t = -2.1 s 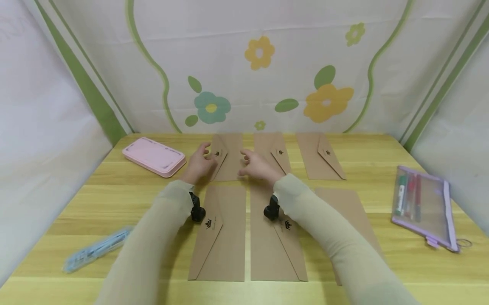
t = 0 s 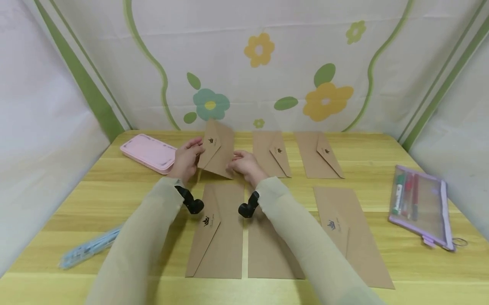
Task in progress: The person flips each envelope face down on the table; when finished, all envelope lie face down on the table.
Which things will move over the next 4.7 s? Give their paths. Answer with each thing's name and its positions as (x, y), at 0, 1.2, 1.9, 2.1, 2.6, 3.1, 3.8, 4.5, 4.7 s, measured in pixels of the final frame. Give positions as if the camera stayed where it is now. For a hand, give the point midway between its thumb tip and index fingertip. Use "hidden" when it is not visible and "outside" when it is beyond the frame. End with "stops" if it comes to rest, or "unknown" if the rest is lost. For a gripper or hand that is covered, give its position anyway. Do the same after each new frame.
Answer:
brown paper envelope: (217, 149) (229, 143) (228, 138) (229, 138) (233, 137) (234, 140) (234, 137) stops
left hand: (202, 142) (223, 130) (222, 131) (222, 131) (228, 131) (234, 130) (221, 139) (218, 148) (218, 148)
right hand: (229, 159) (234, 152) (228, 158) (228, 156) (229, 157) (236, 158) (247, 155) stops

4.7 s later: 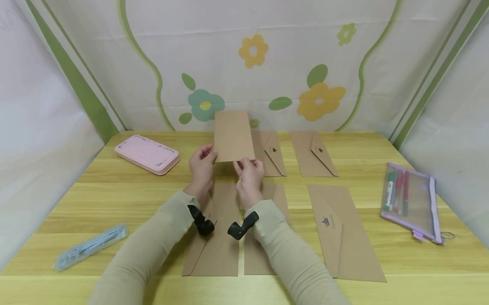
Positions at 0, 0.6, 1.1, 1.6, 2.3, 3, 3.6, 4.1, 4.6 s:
brown paper envelope: (233, 136) (225, 149) stops
left hand: (214, 148) (204, 157) (204, 162) (199, 162) (224, 151) (251, 161) (253, 163) (251, 161) (247, 154)
right hand: (242, 157) (239, 164) (237, 168) (238, 168) (263, 150) (287, 163) (284, 165) (284, 166) (276, 165)

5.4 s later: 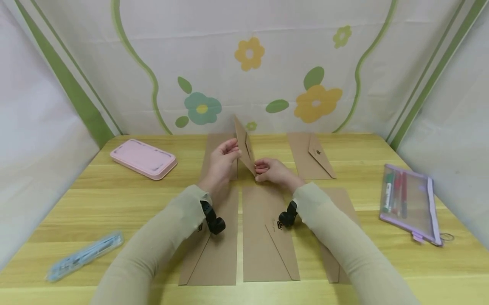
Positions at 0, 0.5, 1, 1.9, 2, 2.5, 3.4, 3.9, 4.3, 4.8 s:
brown paper envelope: (245, 147) (248, 146) (248, 144) (249, 142) (248, 140) (258, 132) (259, 132) (261, 147) (261, 155) (260, 155)
left hand: (239, 145) (248, 139) (250, 139) (253, 140) (254, 140) (246, 145) (244, 153) (245, 162) (246, 167) (243, 167)
right hand: (254, 171) (250, 171) (250, 158) (255, 156) (259, 155) (276, 149) (277, 153) (280, 164) (280, 170) (277, 171)

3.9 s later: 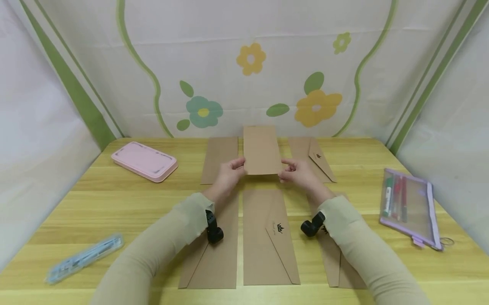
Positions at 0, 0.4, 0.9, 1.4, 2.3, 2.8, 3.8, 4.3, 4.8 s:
brown paper envelope: (311, 158) (311, 158) (311, 158) (311, 158) (311, 158) (311, 158) (310, 159) (305, 157) (293, 155)
left hand: (246, 165) (247, 170) (244, 169) (245, 164) (281, 160) (297, 169) (302, 172) (300, 167) (289, 160)
right hand: (281, 167) (280, 173) (277, 174) (284, 168) (328, 161) (337, 164) (332, 167) (325, 169) (308, 168)

